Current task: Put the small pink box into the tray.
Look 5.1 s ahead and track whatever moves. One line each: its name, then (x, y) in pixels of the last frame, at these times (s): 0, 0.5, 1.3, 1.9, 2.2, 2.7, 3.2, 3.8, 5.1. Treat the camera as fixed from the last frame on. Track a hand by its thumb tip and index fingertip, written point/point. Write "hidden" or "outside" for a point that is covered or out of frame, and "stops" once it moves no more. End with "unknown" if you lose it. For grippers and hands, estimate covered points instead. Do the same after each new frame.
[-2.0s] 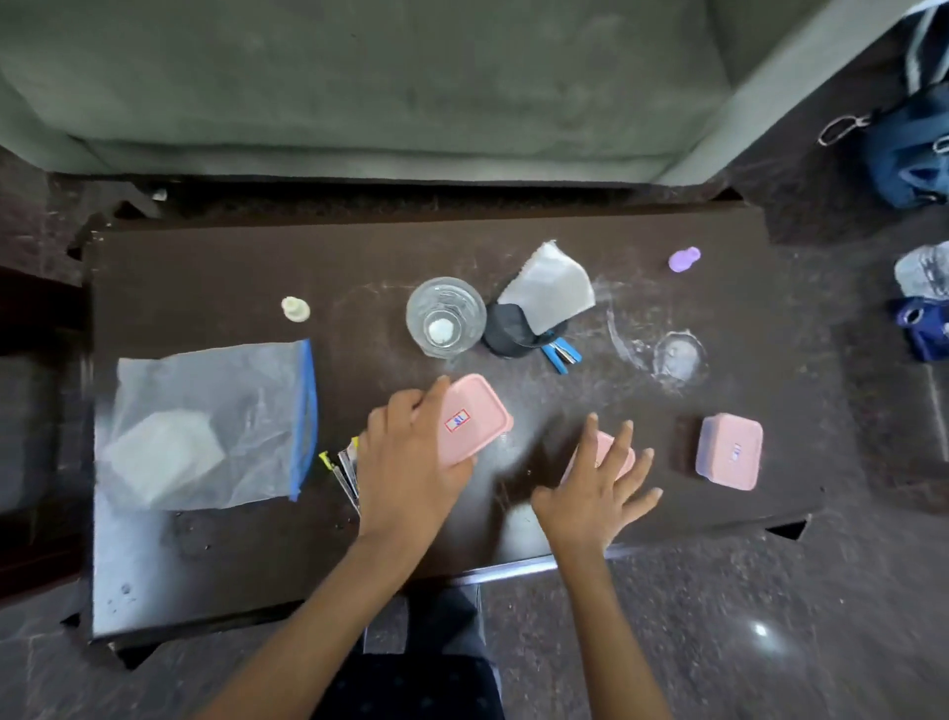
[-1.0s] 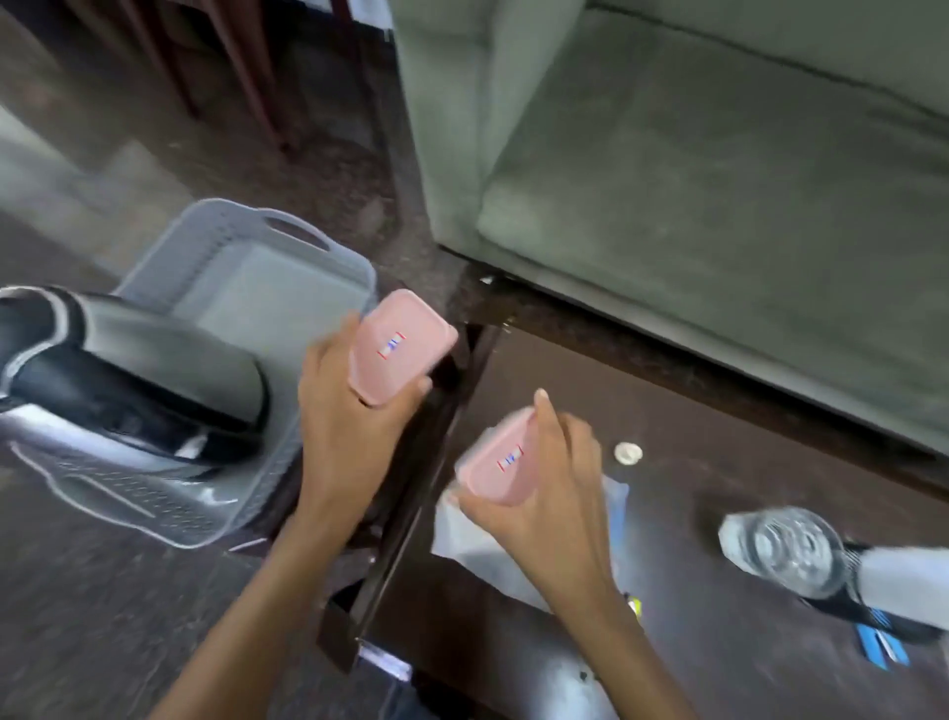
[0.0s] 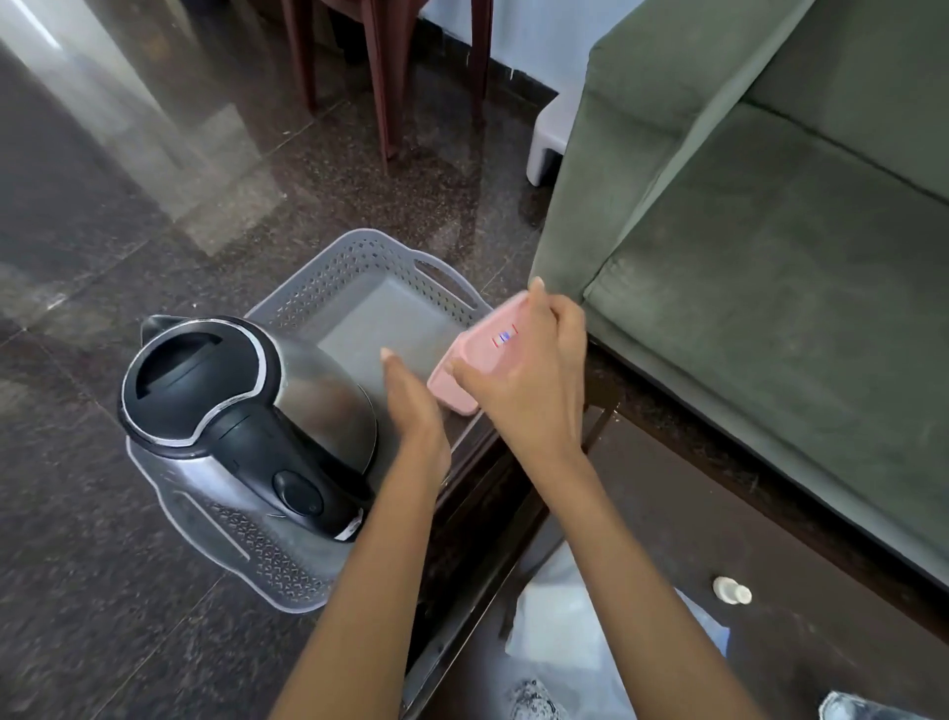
small pink lidded box: (494, 340) (408, 336) (421, 329) stops
small pink lidded box: outside outside outside outside outside outside outside outside (371, 304)
left hand: (394, 354)/(409, 349) (365, 358)/(396, 359) (393, 327)/(436, 355) (524, 380)/(485, 343) (912, 688)/(937, 657) outside outside outside (355, 334)/(382, 322)
right hand: (448, 362)/(532, 281) (376, 363)/(413, 306) (464, 397)/(472, 391) (645, 544)/(633, 503) outside/(915, 671) outside outside outside (381, 284)/(360, 277)

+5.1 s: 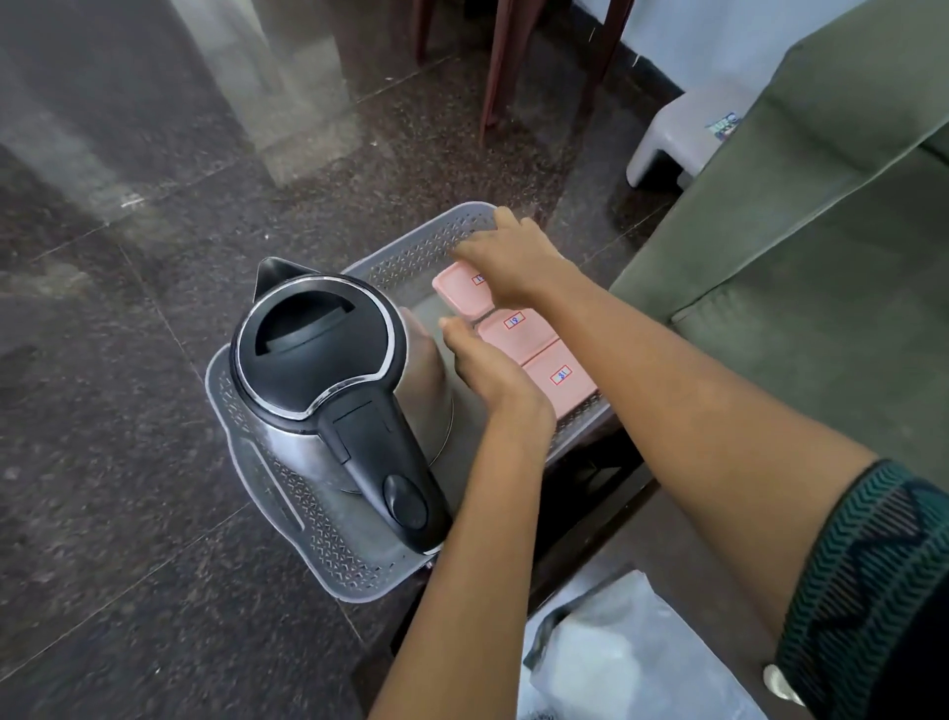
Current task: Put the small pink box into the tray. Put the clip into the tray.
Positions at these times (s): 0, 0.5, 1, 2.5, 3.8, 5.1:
yellow and grey stapler-like clip: outside outside outside outside (597, 491) (498, 444)
small blue stapler-like clip: outside outside outside outside (713, 514) (477, 381)
left hand: (458, 319)/(495, 315) (504, 311)/(499, 298) (815, 630)/(841, 588) outside (579, 542)/(547, 449) (498, 447)/(452, 400)
right hand: (490, 268)/(467, 255) (524, 295)/(511, 265) (855, 638)/(846, 579) outside (641, 500)/(649, 487) (480, 363)/(481, 359)

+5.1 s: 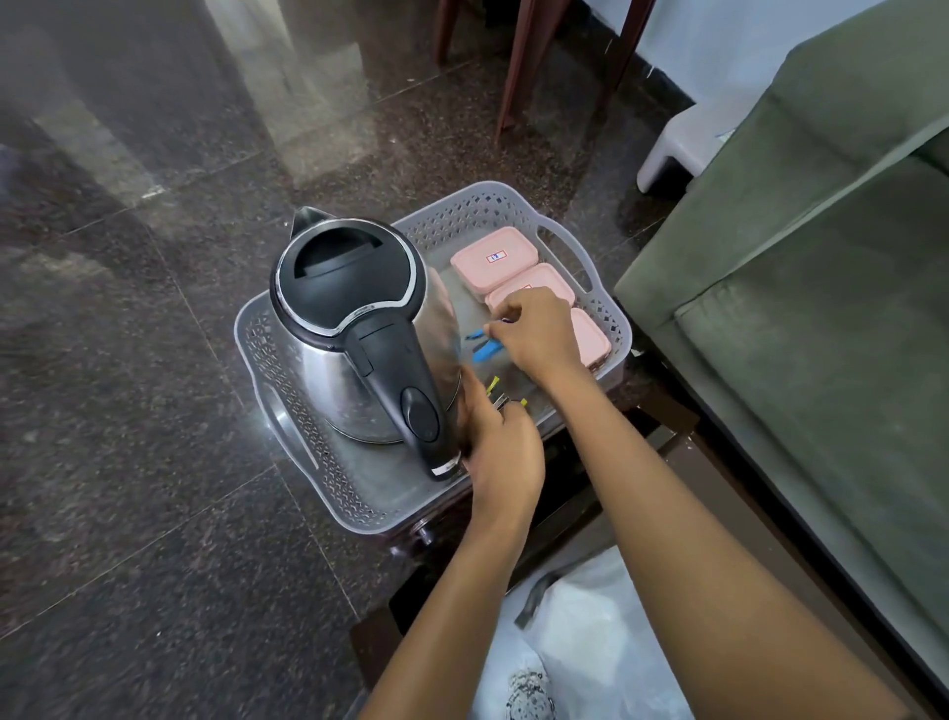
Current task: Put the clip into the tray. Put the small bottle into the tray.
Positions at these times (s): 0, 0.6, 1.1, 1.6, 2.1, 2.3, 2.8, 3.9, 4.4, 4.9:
small blue stapler-like clip: (485, 346) (482, 370) (495, 379) stops
small cream bottle: hidden hidden hidden hidden (771, 664) (787, 684) outside outside (768, 470) (539, 237)
small purple bottle: outside outside outside outside outside outside outside outside (901, 513) (578, 232)
left hand: (503, 398)/(462, 357) (512, 415)/(466, 365) (510, 415)/(481, 358) (740, 578)/(765, 551) (794, 696)/(797, 665) (815, 711)/(815, 695) outside outside (775, 502)/(759, 436) (520, 344)/(499, 277)
right hand: (488, 327)/(489, 325) (498, 355)/(488, 348) (524, 354)/(496, 343) (796, 587)/(767, 561) outside outside outside outside (790, 486)/(799, 486) (537, 232)/(540, 229)

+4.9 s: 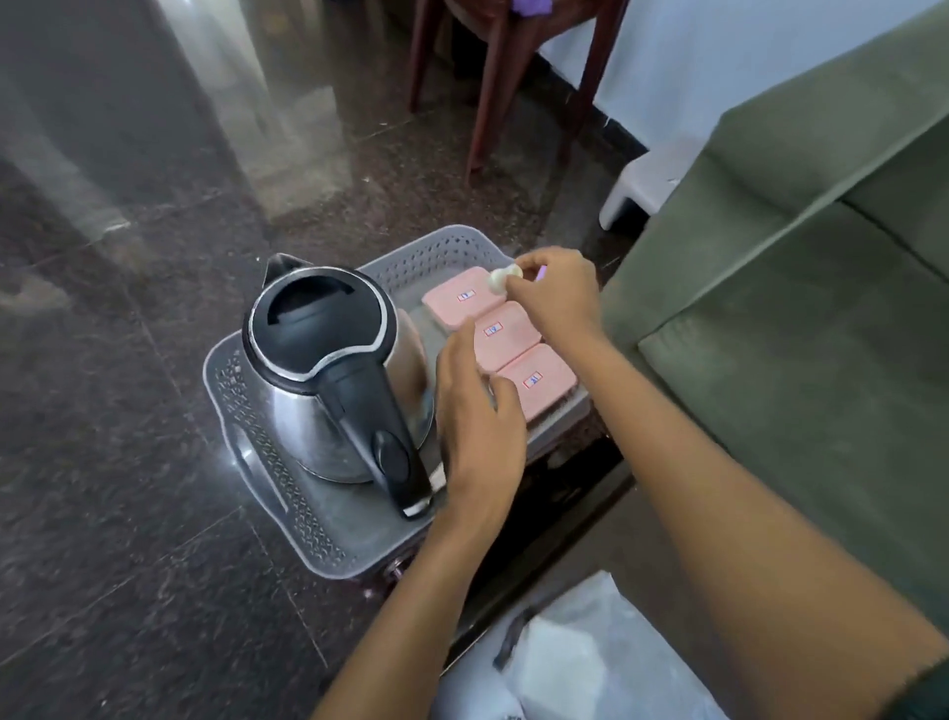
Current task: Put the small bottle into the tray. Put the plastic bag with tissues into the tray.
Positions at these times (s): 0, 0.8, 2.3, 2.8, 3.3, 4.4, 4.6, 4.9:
small cream bottle: (504, 278) (452, 268) stops
small purple bottle: (540, 275) hidden (433, 288) stops
clear zip bag with tissues: (601, 661) (601, 661) (601, 661) (601, 661) outside outside outside outside
left hand: (488, 381)/(467, 317) (462, 354)/(429, 295) (598, 403)/(618, 360) (665, 639)/(697, 614) (671, 716)/(659, 700) outside outside outside
right hand: (502, 274)/(505, 271) (459, 216)/(469, 236) (615, 370)/(600, 365) outside/(754, 704) outside outside outside outside

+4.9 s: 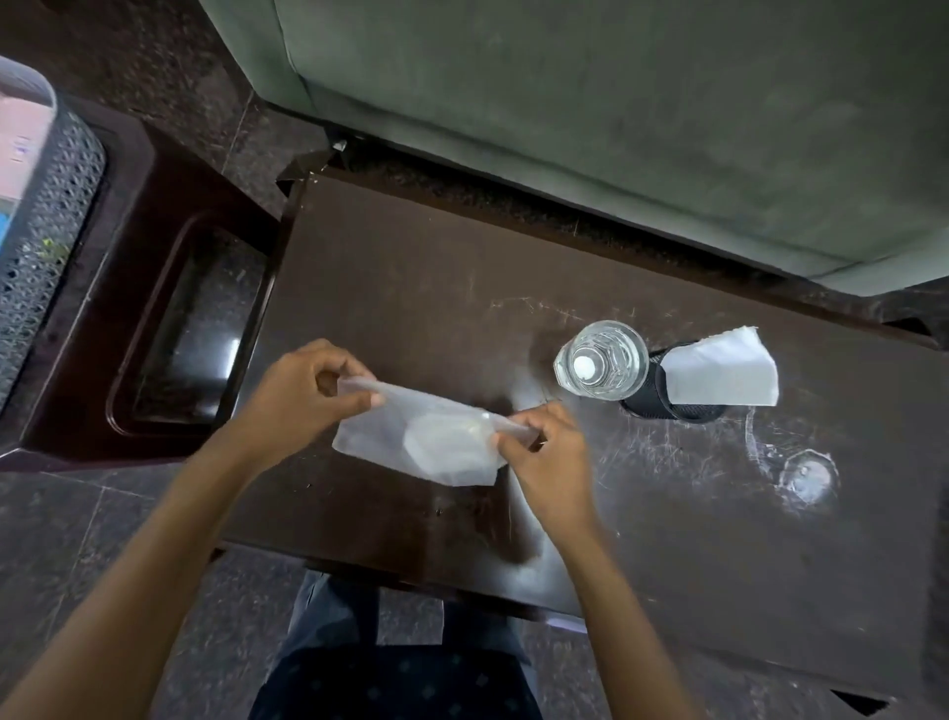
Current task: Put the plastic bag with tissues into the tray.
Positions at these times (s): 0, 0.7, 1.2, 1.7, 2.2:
clear zip bag with tissues: (433, 434) (425, 405) (339, 385) (110, 300) outside
left hand: (382, 396)/(379, 388) (380, 357)/(368, 307) (322, 355)/(310, 342) (16, 245)/(6, 222) outside
right hand: (495, 439)/(494, 428) (432, 410)/(420, 382) (335, 363)/(323, 288) (79, 268)/(75, 254) outside

